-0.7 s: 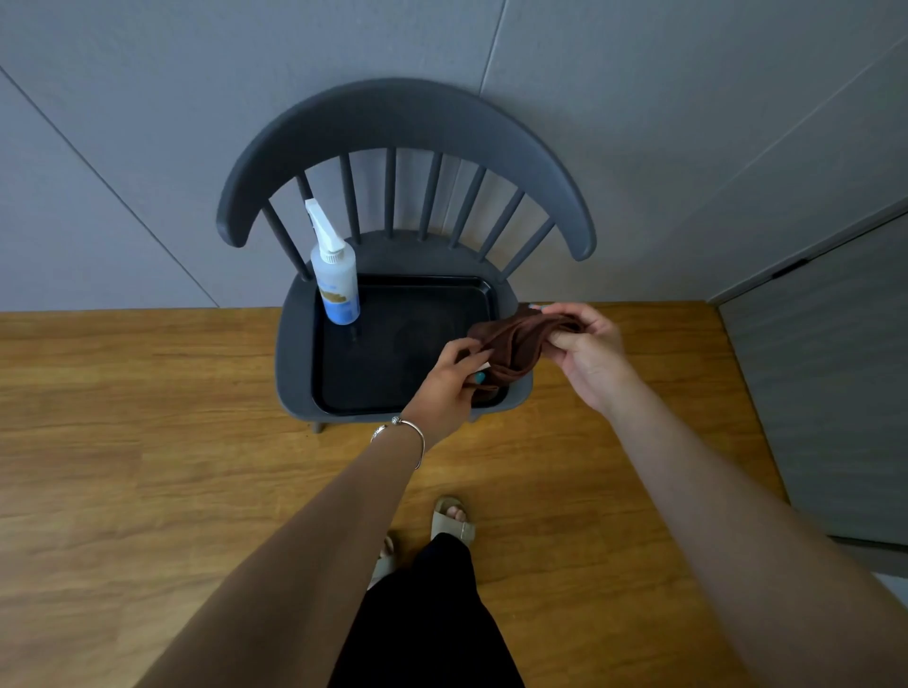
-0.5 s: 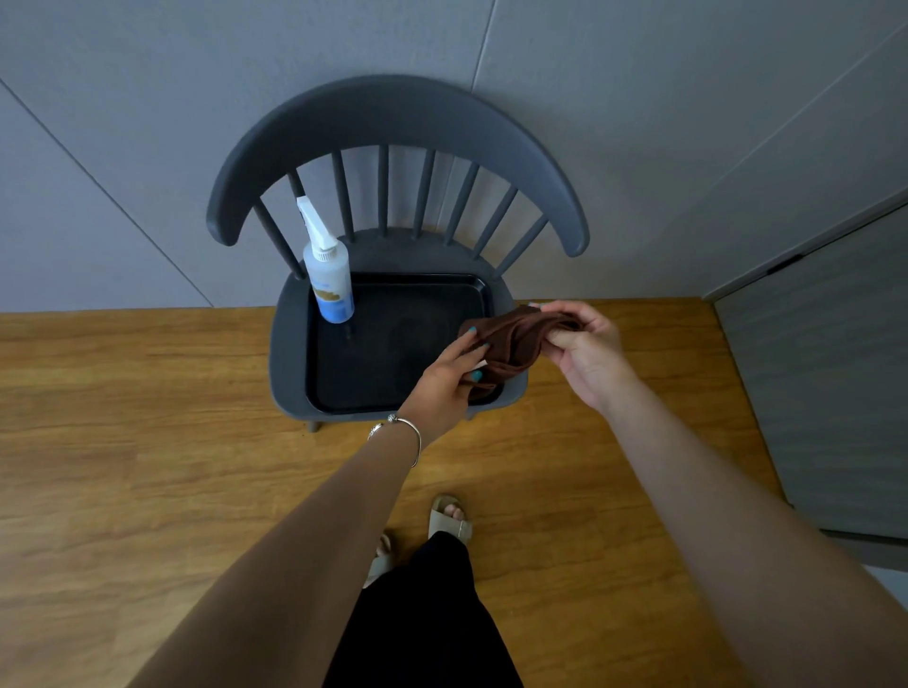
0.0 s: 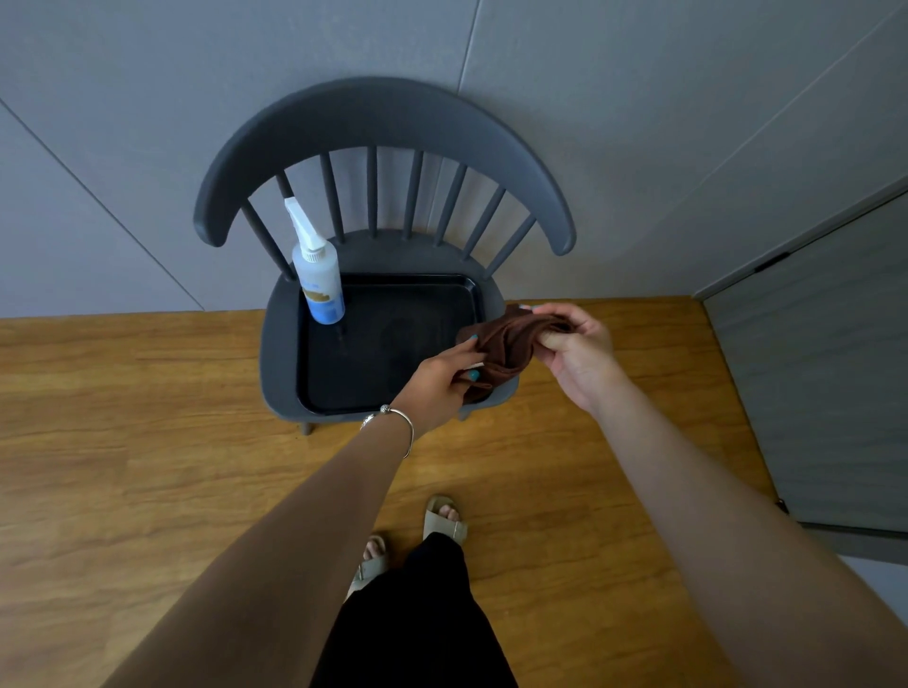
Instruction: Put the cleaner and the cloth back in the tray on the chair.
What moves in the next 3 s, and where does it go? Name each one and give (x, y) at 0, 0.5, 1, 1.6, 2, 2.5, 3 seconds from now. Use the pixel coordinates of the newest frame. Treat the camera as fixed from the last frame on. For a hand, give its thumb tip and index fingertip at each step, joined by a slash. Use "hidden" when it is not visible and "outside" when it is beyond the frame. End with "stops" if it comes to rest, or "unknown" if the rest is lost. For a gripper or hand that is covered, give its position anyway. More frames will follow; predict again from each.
brown cloth: (506, 346) (496, 355) (497, 352) (473, 339) (469, 345) (459, 338) (449, 343)
left hand: (463, 377)/(483, 351) (434, 368)/(460, 336) (435, 365)/(470, 347) (429, 360)/(436, 327) (418, 356)/(424, 346) (410, 332)/(403, 326) (387, 323)/(395, 310)
right hand: (532, 340)/(531, 312) (545, 346)/(547, 320) (542, 340)/(542, 314) (533, 325)/(528, 301) (531, 333)/(523, 312) (518, 332)/(512, 315) (502, 315)/(503, 315)

